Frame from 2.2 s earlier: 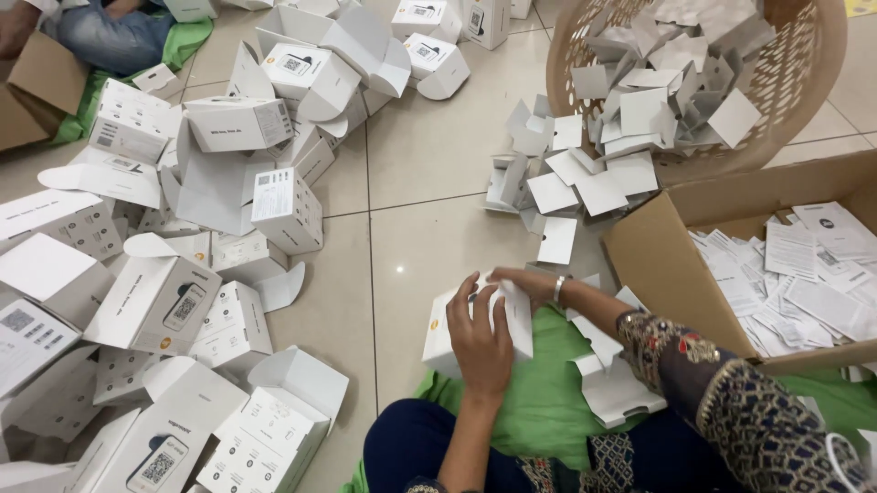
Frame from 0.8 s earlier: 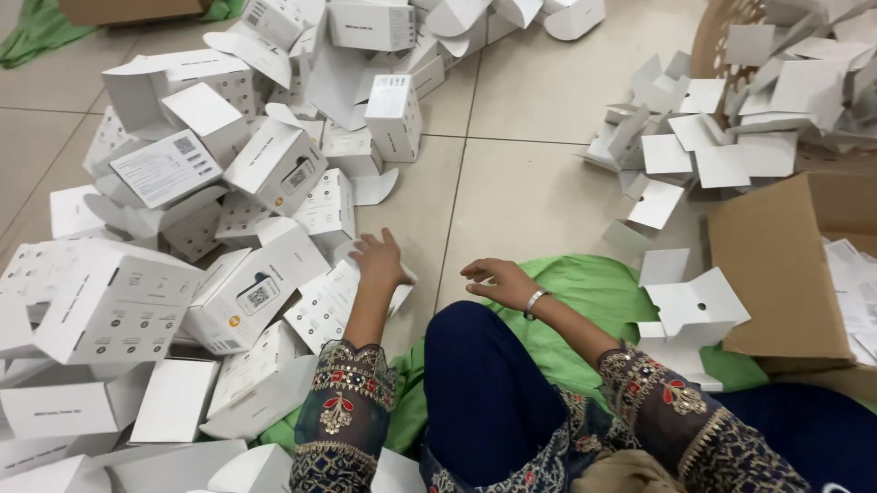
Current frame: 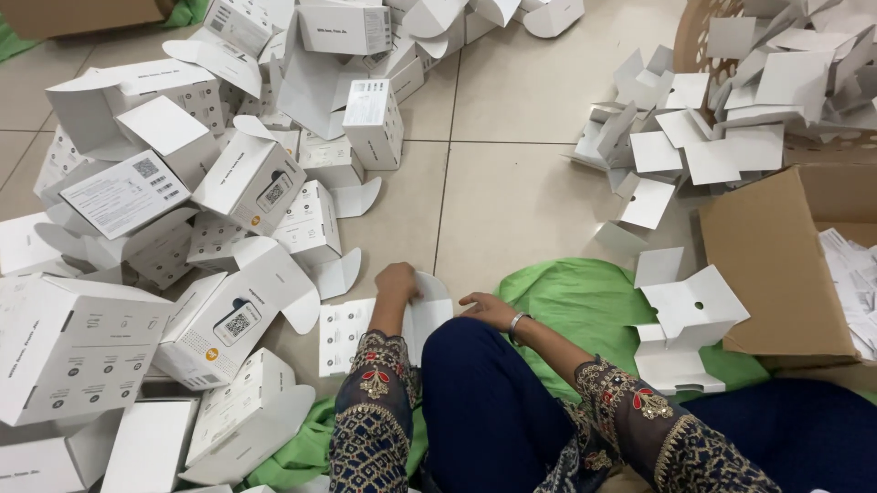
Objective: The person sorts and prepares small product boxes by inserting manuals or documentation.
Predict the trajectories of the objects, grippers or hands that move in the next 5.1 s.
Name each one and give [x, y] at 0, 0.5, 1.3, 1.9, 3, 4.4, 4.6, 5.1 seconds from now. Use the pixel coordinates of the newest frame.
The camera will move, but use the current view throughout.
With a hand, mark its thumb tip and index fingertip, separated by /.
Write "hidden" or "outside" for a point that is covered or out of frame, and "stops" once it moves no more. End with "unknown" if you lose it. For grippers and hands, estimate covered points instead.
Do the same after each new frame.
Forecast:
white product box with hinged lid: [373, 333] [539, 208] [571, 289] [585, 317] [590, 306] stops
Jio manual with QR leaflet: hidden hidden hidden hidden [776, 249] outside [875, 231] outside
left hand: [409, 290]/[406, 283] [511, 162]/[499, 159] [497, 213]/[500, 215] [562, 233]/[555, 215] [793, 292]/[789, 294] [848, 229]/[846, 236] [850, 230]/[843, 234] outside/[870, 244]
right hand: [459, 315]/[459, 302] [550, 239]/[544, 240] [602, 337]/[607, 300] [613, 213]/[636, 196] [782, 266]/[811, 226] outside outside outside

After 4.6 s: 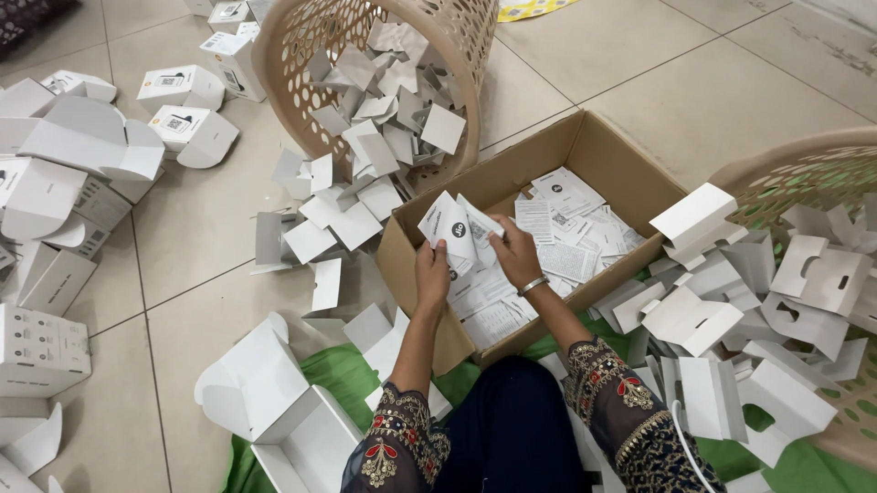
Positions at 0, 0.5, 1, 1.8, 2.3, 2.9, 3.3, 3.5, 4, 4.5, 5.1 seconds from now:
Jio manual with QR leaflet: [455, 233] [490, 247] [487, 259] [469, 240] [466, 229] [461, 263] [283, 429] [270, 446] [265, 474] [297, 472] outside
small white paper slip: hidden hidden hidden hidden hidden [487, 205] [412, 314] [334, 398] [326, 434] hidden hidden
folded white cardboard tray insert: [401, 399] [401, 399] [401, 399] [401, 399] [401, 399] [401, 399] [401, 399] [401, 399] [401, 399] [401, 399] [323, 405]
white cardboard insert with round hole: [384, 341] [384, 341] [384, 341] [384, 341] [384, 341] [384, 341] [384, 341] [384, 341] [384, 341] [384, 341] [364, 326]
left hand: [443, 239]/[448, 240] [458, 244]/[453, 247] [449, 241]/[453, 239] [447, 234]/[452, 239] [445, 231]/[452, 237] [440, 248]/[444, 241] [281, 387]/[290, 389] [262, 408]/[271, 414] [289, 416]/[268, 406] [302, 425]/[295, 416] [297, 398]/[293, 396]
right hand: [485, 238]/[485, 221] [523, 219]/[530, 198] [534, 215]/[537, 202] [516, 258]/[510, 257] [497, 250]/[497, 250] [485, 222]/[484, 208] [425, 323]/[417, 315] [349, 390]/[345, 389] [325, 447]/[328, 439] [350, 421]/[343, 413] [338, 385]/[329, 361]

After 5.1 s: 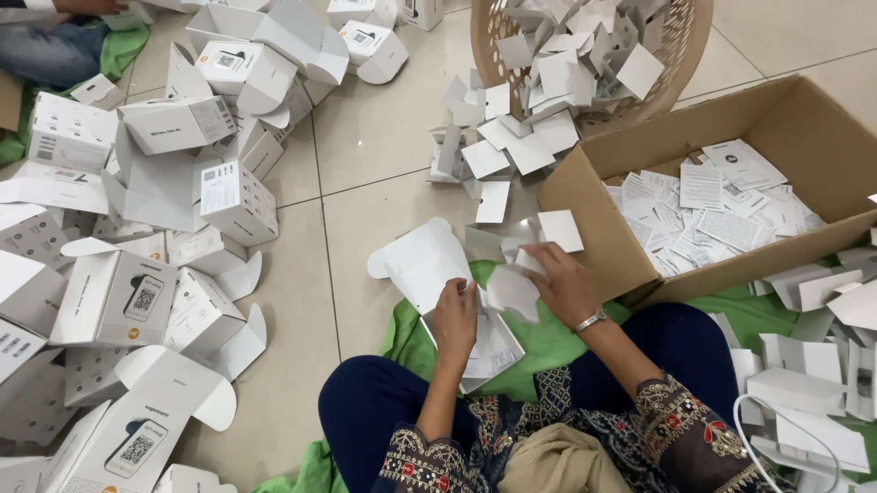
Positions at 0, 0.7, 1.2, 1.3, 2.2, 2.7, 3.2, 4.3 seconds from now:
folded white cardboard tray insert: [514, 290] [466, 298] [467, 302] [470, 304] [486, 349] [480, 348] [479, 350] [494, 338]
white cardboard insert with round hole: [548, 236] [520, 230] stops
left hand: [471, 287]/[463, 287] [430, 278]/[467, 267] [435, 283]/[458, 279] [437, 285]/[452, 280] [424, 285]/[428, 275] [418, 288]/[422, 276] [421, 289]/[426, 278] [496, 291]/[495, 281]
right hand: [526, 278]/[521, 255] [461, 314]/[473, 263] [463, 324]/[463, 272] [468, 309]/[465, 271] [464, 332]/[466, 329] [466, 322]/[448, 303] [469, 324]/[445, 306] [531, 217]/[528, 207]

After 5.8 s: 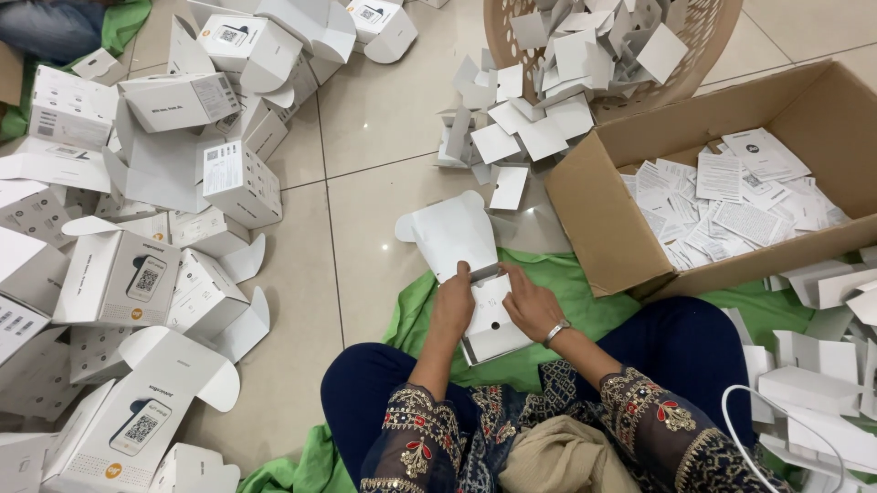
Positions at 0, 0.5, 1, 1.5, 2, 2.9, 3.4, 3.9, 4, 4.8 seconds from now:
left hand: [466, 280]/[465, 272] [426, 263]/[415, 258] [417, 253]/[439, 248] [395, 278]/[421, 256] [379, 287]/[405, 266] [428, 267]/[444, 267] [442, 274]/[447, 263] [445, 274]/[449, 265] [445, 275]/[449, 265] [443, 267]/[448, 261]
right hand: [507, 296]/[503, 265] [500, 327]/[493, 271] [498, 314]/[483, 278] [511, 322]/[503, 303] [523, 312]/[512, 305] [531, 305]/[523, 294] [535, 300]/[524, 295] [537, 298]/[524, 298] [537, 298]/[524, 295] [538, 296]/[524, 290]

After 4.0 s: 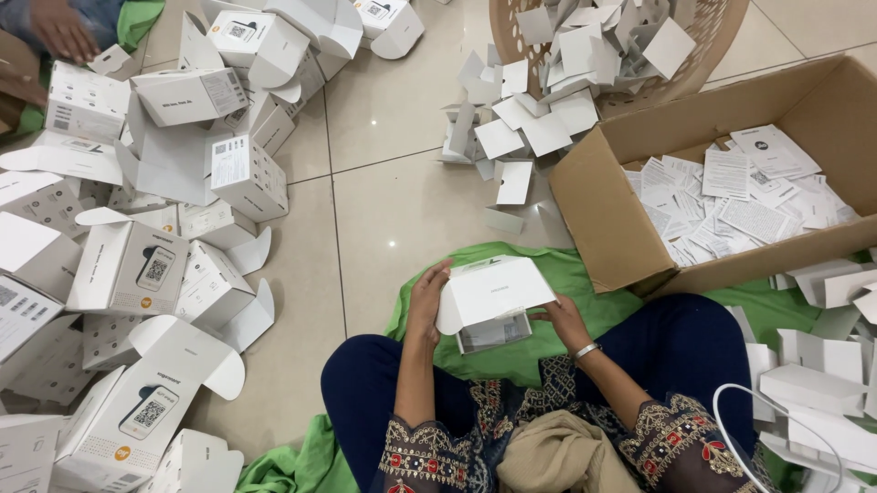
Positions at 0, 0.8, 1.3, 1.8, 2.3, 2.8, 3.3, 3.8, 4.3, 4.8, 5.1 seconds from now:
white product box with hinged lid: [491, 305] [491, 305] [496, 320] [502, 311] [504, 273] [512, 258] [506, 258] [507, 257] [495, 268] [434, 230] outside
left hand: [448, 271]/[453, 261] [447, 262]/[452, 257] [477, 288]/[460, 288] [497, 304]/[450, 276] [468, 269]/[465, 267] [460, 260]/[469, 249] [467, 264]/[466, 249] [498, 299]/[469, 246] [489, 270]/[473, 253] [451, 195]/[446, 186] [435, 194]/[433, 189]
right hand: [541, 295]/[528, 292] [543, 293]/[528, 287] [558, 270]/[530, 279] [519, 311]/[535, 273] [545, 269]/[532, 259] [577, 237]/[544, 229] [539, 259]/[545, 237] [545, 266]/[543, 253] [524, 261]/[526, 254] [457, 178]/[455, 188] outside

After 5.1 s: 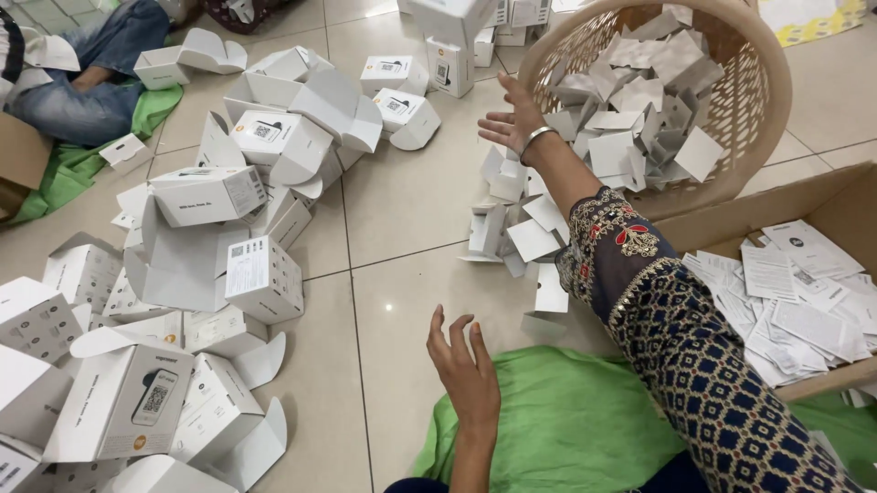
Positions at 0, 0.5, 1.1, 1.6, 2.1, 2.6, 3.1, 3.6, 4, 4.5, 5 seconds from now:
white product box with hinged lid: [217, 408] [217, 408] [205, 419] [253, 397] [508, 330] [512, 375] [525, 404] [574, 413] [617, 387] stops
white folded paper manual: hidden hidden hidden hidden hidden hidden hidden hidden hidden [729, 310] [729, 272]
left hand: [475, 326]/[470, 316] [467, 329]/[457, 320] [305, 417]/[269, 416] [332, 366]/[325, 371] [439, 340]/[459, 339] [438, 351]/[464, 347] [490, 348]/[470, 310] [553, 374]/[544, 354] [665, 353]/[659, 332] [749, 307]/[739, 295] [711, 275]/[714, 270]
right hand: [500, 82]/[505, 102] [440, 356]/[434, 341] [404, 444]/[381, 435] [407, 463]/[375, 407] [507, 352]/[515, 338] [547, 372]/[552, 368] [567, 415]/[568, 408] [641, 309]/[657, 289] [718, 302]/[718, 285] [688, 340]/[683, 312] [752, 288]/[763, 285]

